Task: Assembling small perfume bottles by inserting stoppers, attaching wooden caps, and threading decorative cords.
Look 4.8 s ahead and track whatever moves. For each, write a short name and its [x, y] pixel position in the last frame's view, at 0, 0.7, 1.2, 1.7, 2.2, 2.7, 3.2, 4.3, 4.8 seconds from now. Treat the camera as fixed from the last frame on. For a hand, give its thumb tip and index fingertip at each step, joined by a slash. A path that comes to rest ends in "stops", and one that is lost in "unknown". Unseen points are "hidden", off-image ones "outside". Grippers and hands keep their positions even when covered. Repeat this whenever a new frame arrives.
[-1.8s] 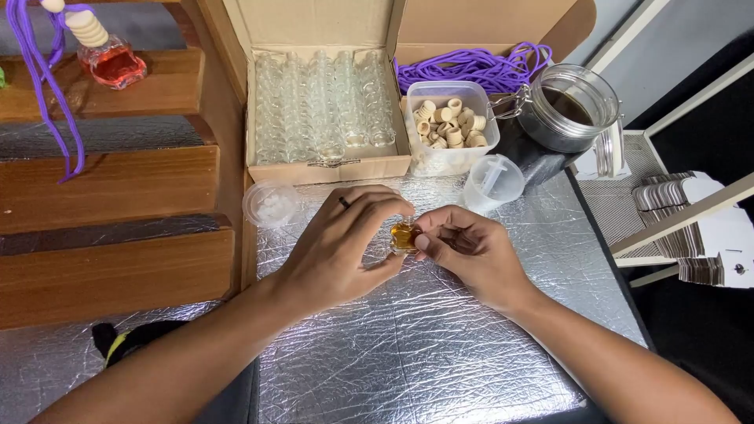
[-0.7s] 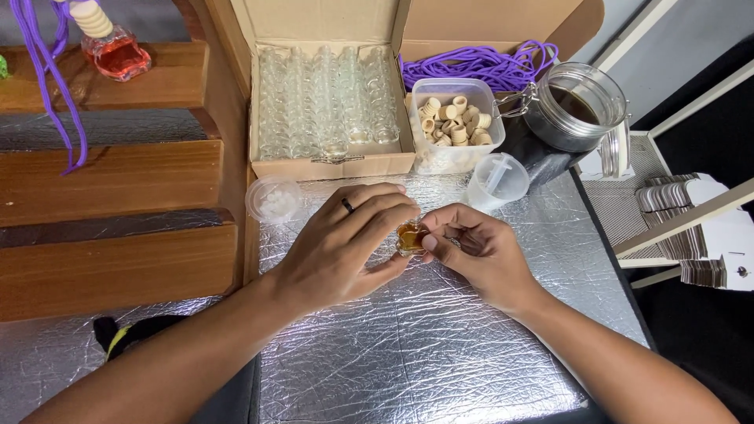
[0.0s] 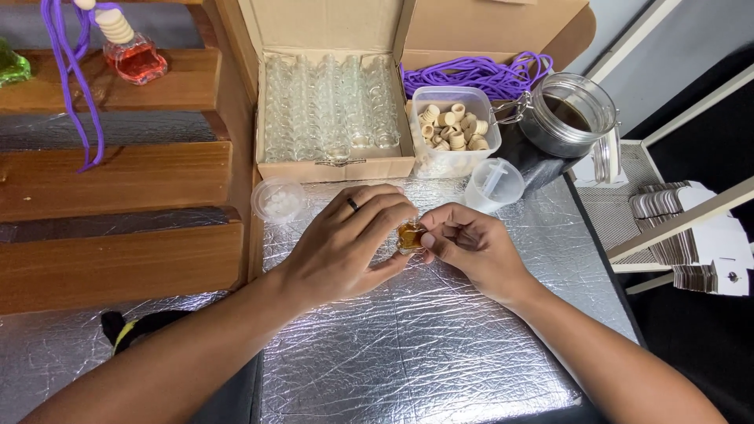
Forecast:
small glass perfume bottle with amber liquid: [410, 237] [416, 218] [408, 223] [415, 218] [416, 222] [421, 233] [415, 251] [401, 249] [400, 247]
gray and yellow microfiber cloth: [193, 367] [193, 367] [194, 378] [370, 279] [381, 263] [395, 285] [396, 290] stops
left hand: [405, 250]/[416, 213] [409, 258]/[416, 257] outside/[246, 392] [412, 339]/[425, 292] [429, 310]/[429, 268] [368, 258]/[375, 245] [365, 248]/[366, 230] [370, 252]/[381, 244] [371, 245]/[380, 244]
right hand: [424, 242]/[416, 231] [423, 231]/[419, 221] [428, 231]/[422, 223] [430, 224]/[428, 222] [427, 228]/[424, 218] [433, 243]/[429, 229] [420, 258]/[412, 247] [412, 269]/[402, 231] [414, 267]/[406, 231]

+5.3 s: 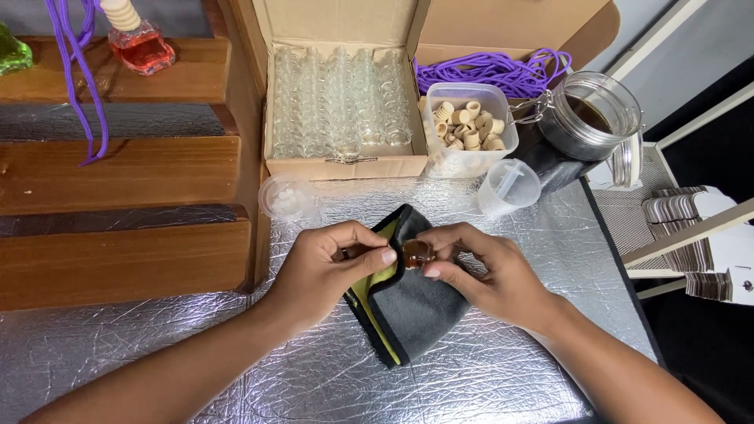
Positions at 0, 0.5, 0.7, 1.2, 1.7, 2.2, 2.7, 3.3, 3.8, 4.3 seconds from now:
left hand: [384, 254]/[392, 248] [386, 248]/[391, 247] [387, 257]/[392, 250] [387, 259]/[391, 250] [387, 261]/[391, 252] [392, 271]/[393, 255] [385, 255]/[388, 252] [386, 254]/[388, 254] [387, 257]/[392, 254] [388, 268]/[395, 254]
right hand: [423, 269]/[420, 239] [426, 276]/[421, 238] [422, 274]/[422, 241] [421, 273]/[418, 239] [420, 275]/[420, 236] [426, 265]/[423, 259] [417, 266]/[413, 231] [416, 286]/[418, 242] [426, 276]/[415, 240] [422, 279]/[420, 239]

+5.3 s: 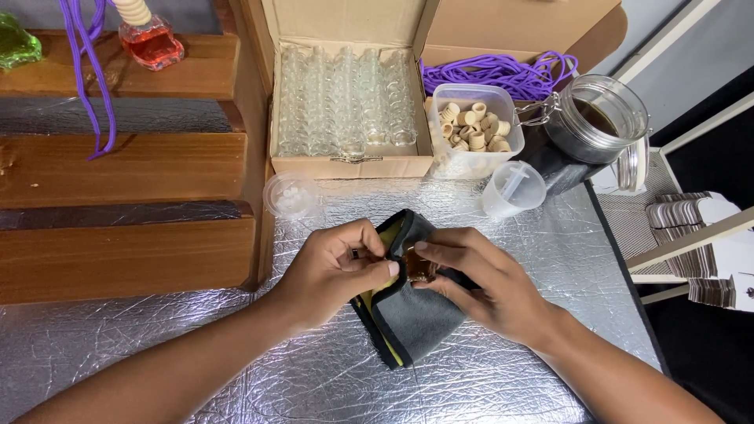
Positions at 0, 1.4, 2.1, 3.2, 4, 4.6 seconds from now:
left hand: [389, 268]/[381, 265] [390, 246]/[398, 247] [399, 262]/[410, 254] [399, 277]/[408, 260] [395, 253]/[403, 249] [400, 265]/[401, 255]
right hand: [424, 282]/[415, 248] [424, 283]/[420, 243] [421, 290]/[429, 258] [416, 292]/[423, 244] [431, 263]/[422, 248] [428, 275]/[421, 262]

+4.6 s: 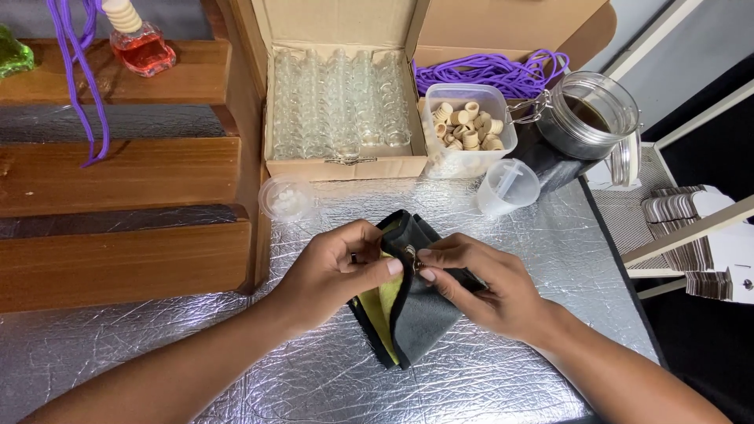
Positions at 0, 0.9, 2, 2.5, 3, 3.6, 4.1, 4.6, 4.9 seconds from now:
left hand: [396, 264]/[398, 255] [396, 281]/[399, 261] [400, 287]/[398, 265] [402, 286]/[397, 261] [404, 295]/[406, 262] [400, 281]/[406, 271] [403, 296]/[406, 265] [403, 283]/[404, 269] [403, 297]/[404, 266]
right hand: [425, 273]/[417, 261] [423, 276]/[415, 270] [426, 291]/[421, 275] [426, 289]/[417, 276] [427, 274]/[417, 265] [423, 282]/[411, 273] stops

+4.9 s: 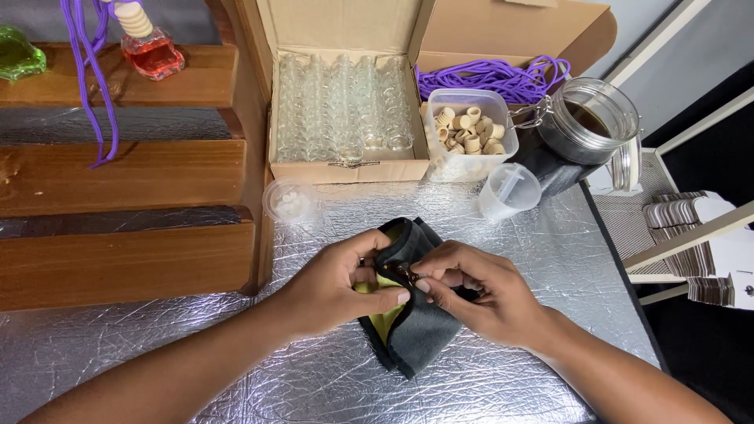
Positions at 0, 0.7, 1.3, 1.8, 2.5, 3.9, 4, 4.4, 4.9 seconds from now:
left hand: [403, 298]/[404, 268] [406, 295]/[405, 267] [402, 275]/[404, 269] [404, 297]/[406, 271] [402, 280]/[409, 265] [403, 291]/[411, 264] [400, 277]/[411, 258] [400, 284]/[410, 256] [397, 270]/[409, 254]
right hand: [422, 285]/[416, 276] [423, 283]/[415, 270] [423, 284]/[413, 269] [422, 282]/[412, 270] [423, 290]/[414, 271] [427, 285]/[417, 267] [428, 285]/[418, 270] [429, 283]/[418, 265] [430, 281]/[421, 260]

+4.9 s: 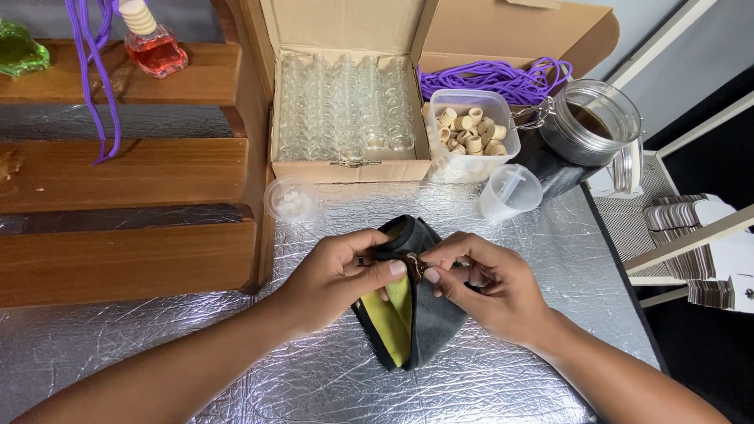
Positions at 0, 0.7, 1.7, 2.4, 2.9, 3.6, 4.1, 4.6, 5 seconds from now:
small glass perfume bottle with amber liquid: [411, 266] [410, 249] [408, 251] [409, 252] [407, 249] [410, 256] [408, 261] [409, 267] [410, 270]
left hand: [399, 271]/[411, 255] [399, 256]/[400, 244] [401, 269]/[405, 244] [392, 251]/[396, 250] [394, 253]/[401, 245] [393, 263]/[397, 252] [396, 265]/[396, 260] [397, 272]/[399, 265] [400, 275]/[403, 268]
right hand: [431, 282]/[423, 261] [429, 255]/[423, 236] [432, 255]/[427, 237] [439, 253]/[427, 240] [436, 253]/[424, 236] [434, 259]/[423, 244] [434, 261]/[422, 247] [431, 267]/[420, 256] [428, 270]/[417, 259]

